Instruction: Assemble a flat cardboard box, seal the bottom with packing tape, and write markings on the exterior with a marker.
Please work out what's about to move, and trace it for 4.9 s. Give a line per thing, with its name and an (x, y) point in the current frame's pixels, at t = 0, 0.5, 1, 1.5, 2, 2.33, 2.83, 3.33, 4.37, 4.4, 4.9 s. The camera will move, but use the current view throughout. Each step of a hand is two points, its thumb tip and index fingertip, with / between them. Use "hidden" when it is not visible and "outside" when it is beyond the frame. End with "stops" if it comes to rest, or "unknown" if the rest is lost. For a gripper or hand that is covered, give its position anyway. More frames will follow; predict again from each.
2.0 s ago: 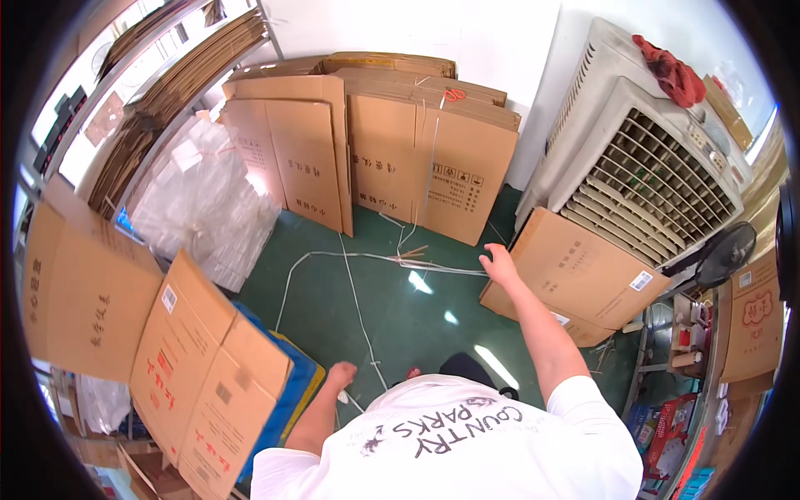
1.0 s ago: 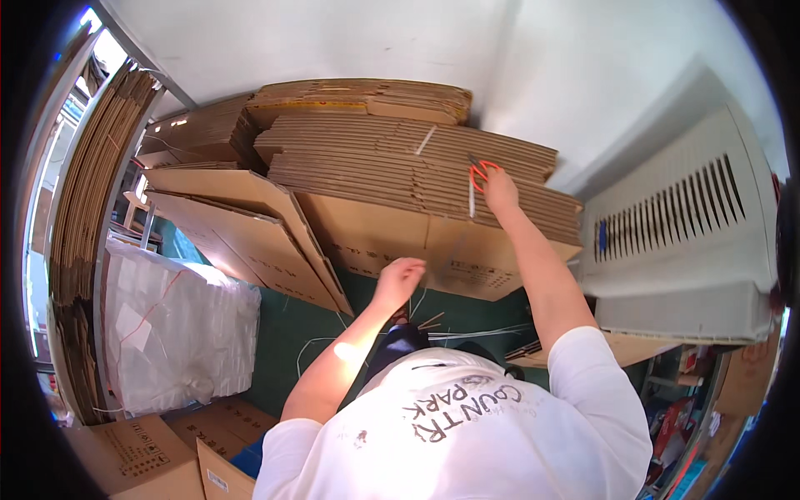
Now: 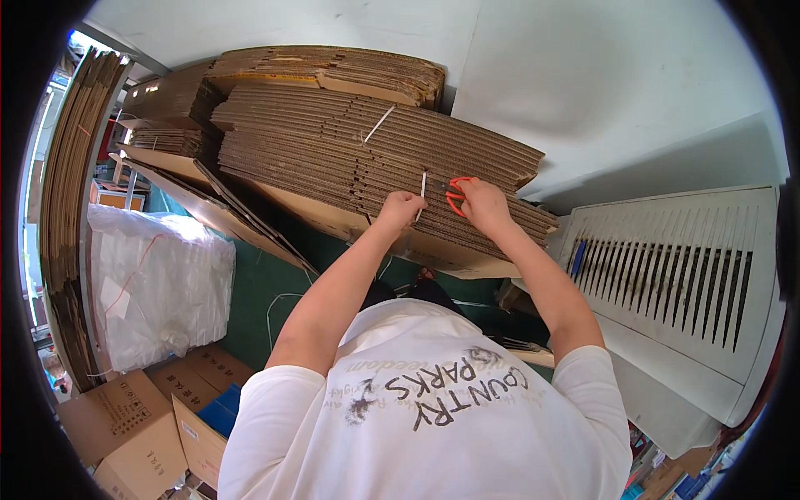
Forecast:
orange-handled scissors: (456, 195) (432, 193) (433, 170) (445, 192) (445, 189) (437, 180) (456, 135) (456, 135) hidden hidden hidden
large brown cardboard box: (381, 232) (381, 232) (381, 232) (381, 232) (381, 232) (381, 232) (381, 236) (381, 250) (439, 457) (437, 463) outside
white plastic bundle strap: (421, 197) (419, 200) (419, 202) (426, 199) (424, 198) (422, 193) (417, 219) (417, 219) hidden hidden hidden
left hand: (425, 203)/(422, 208) (422, 202)/(416, 207) (415, 195)/(415, 204) (425, 195)/(422, 203) (421, 196)/(420, 202) (421, 201)/(422, 204) (357, 240)/(350, 206) (324, 227)/(329, 211) (444, 488)/(452, 489) (445, 496)/(453, 497) outside
right hand: (465, 203)/(462, 185) (442, 205)/(439, 183) (434, 178)/(441, 162) (454, 203)/(456, 184) (453, 199)/(455, 181) (440, 188)/(447, 175) (452, 211)/(476, 179) (440, 290)/(451, 275) outside outside outside

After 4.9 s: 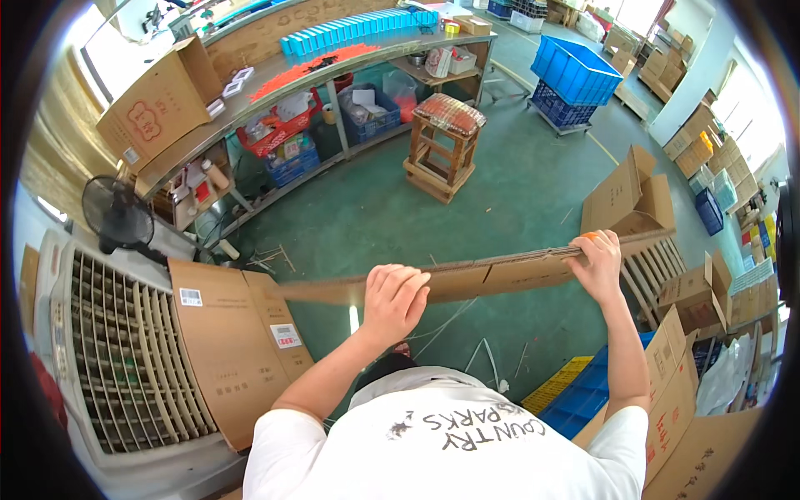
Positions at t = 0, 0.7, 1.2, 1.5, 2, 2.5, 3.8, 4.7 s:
large brown cardboard box: (469, 279) (511, 218) (551, 162) (553, 124) (548, 131) (556, 132) (547, 94) (547, 105)
left hand: (423, 288)/(425, 279) (470, 215)/(467, 219) (493, 184)/(492, 188) (523, 126)/(521, 130) (533, 95)/(517, 99) (555, 105)/(538, 100) (514, 69)/(515, 66) (541, 110)/(539, 105)
right hand: (569, 260)/(576, 247) (567, 242)/(570, 245) (600, 187)/(603, 189) (587, 148)/(590, 148) (564, 150)/(571, 155) (600, 158)/(606, 165) (587, 118)/(595, 119) (566, 89)/(566, 87)

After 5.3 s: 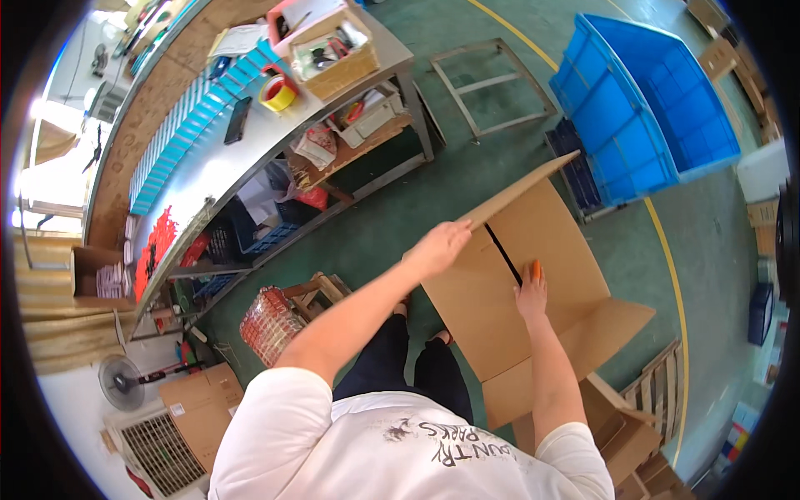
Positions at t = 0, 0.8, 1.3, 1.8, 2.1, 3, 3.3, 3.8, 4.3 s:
large brown cardboard box: (525, 287) (505, 259) (508, 261) (509, 256) (514, 258) (519, 254) (520, 253) (520, 253) (499, 264)
red tape dispenser with yellowish tape roll: (279, 91) (279, 91) (265, 93) (242, 101) (378, 188) (502, 281) (499, 287) (509, 276) (519, 269)
left hand: (469, 242)/(468, 221) (469, 281)/(482, 263) (276, 100)/(260, 96) (258, 108)/(254, 106) (378, 226)/(374, 208) (487, 300)/(480, 298) (484, 299)/(479, 298) (500, 285)/(489, 291) (508, 277)/(492, 286)
right hand: (515, 285)/(529, 263) (523, 251)/(554, 237) (536, 254)/(564, 242) (531, 258)/(557, 242) (523, 254)/(549, 237) (554, 225)/(568, 209) (544, 260)/(536, 264) (581, 217)/(578, 218) (559, 220)/(561, 226)

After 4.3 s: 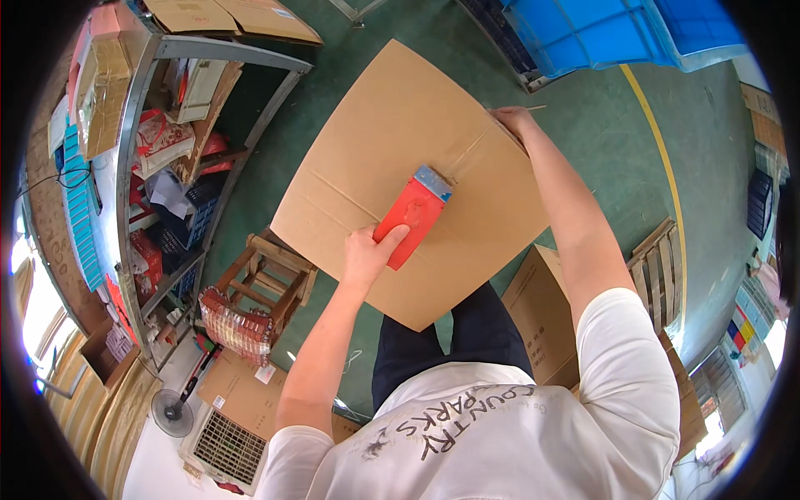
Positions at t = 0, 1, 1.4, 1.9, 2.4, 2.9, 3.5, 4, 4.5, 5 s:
large brown cardboard box: (412, 185) (404, 195) (394, 210) (392, 217) (427, 187) (406, 136) (327, 168) (400, 145) (404, 154) (355, 163)
red tape dispenser with yellowish tape roll: (414, 217) (354, 292) (335, 304) (341, 297) (350, 272) (278, 258) (271, 256) (264, 179) (312, 306) (329, 273)
left hand: (402, 230)/(389, 240) (349, 297)/(343, 302) (333, 308)/(327, 312) (347, 295)/(340, 302) (350, 270)/(350, 272) (288, 272)/(297, 261) (282, 277)/(291, 271) (276, 194)/(286, 209) (319, 313)/(325, 327) (341, 260)/(337, 256)
right hand: (488, 108)/(494, 112) (465, 116)/(494, 85) (420, 172)/(429, 132) (389, 227)/(381, 189) (512, 123)/(541, 112) (490, 145)/(510, 138) (276, 192)/(288, 195) (306, 42)/(321, 38) (315, 43)/(329, 46) (288, 74)/(290, 65)

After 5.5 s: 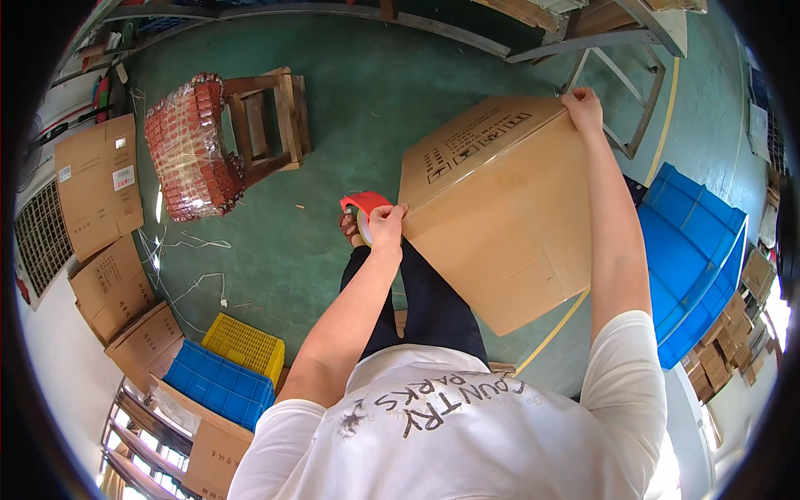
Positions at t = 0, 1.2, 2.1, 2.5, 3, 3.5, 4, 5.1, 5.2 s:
large brown cardboard box: (500, 210) (485, 194) (489, 264) (468, 228) (463, 223) (453, 222) (449, 220) (469, 217) (469, 215)
red tape dispenser with yellowish tape roll: (366, 214) (366, 282) (444, 349) (461, 339) (363, 348) (371, 332) (335, 327) (461, 271) (461, 271)
left hand: (406, 205)/(401, 208) (350, 296)/(357, 285) (431, 358)/(419, 348) (451, 346)/(438, 339) (358, 354)/(345, 350) (370, 321)/(367, 327) (337, 328)/(320, 320) (439, 279)/(441, 269) (439, 280)/(441, 269)
right hand: (561, 96)/(567, 95) (451, 305)/(445, 310) (560, 307)/(556, 307) (556, 275)/(557, 278) (558, 277)/(558, 270) (559, 277)/(560, 270) (539, 304)/(535, 296) (399, 304)/(397, 301) (400, 302)/(398, 298)

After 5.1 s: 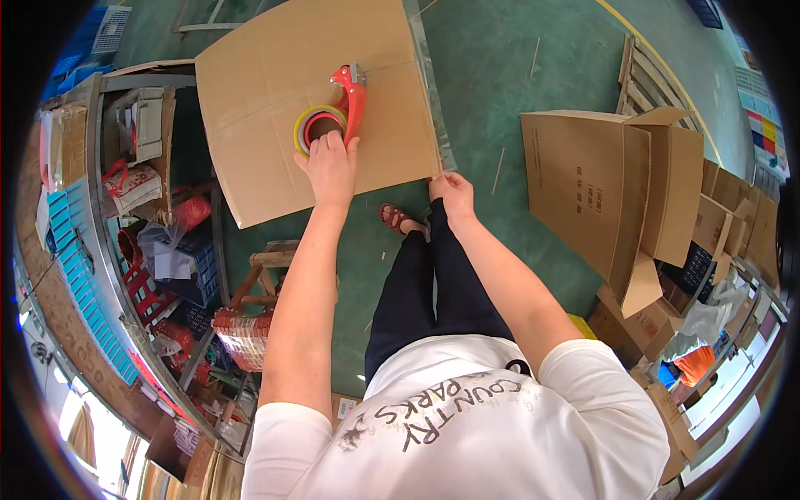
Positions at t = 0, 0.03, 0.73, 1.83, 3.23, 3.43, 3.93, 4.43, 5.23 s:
large brown cardboard box: (319, 106) (318, 107) (317, 107) (313, 113) (342, 98) (349, 94) (349, 94) (307, 81) (351, 120)
red tape dispenser with yellowish tape roll: (335, 116) (334, 117) (332, 119) (336, 142) (104, 170) (81, 230) (86, 238) stops
left hand: (355, 139)/(337, 140) (355, 139)/(337, 139) (352, 144)/(335, 143) (357, 167)/(342, 162) (115, 180)/(117, 187) (85, 224)/(88, 234) (218, 189)/(205, 187) (250, 206)/(255, 206) (300, 239)/(297, 233)
right hand: (435, 178)/(433, 180) (434, 176)/(432, 178) (430, 171)/(433, 166) outside (454, 145)/(465, 131) (463, 141)/(480, 135) (469, 137)/(476, 139) (265, 185)/(292, 106) (332, 247)/(315, 205)

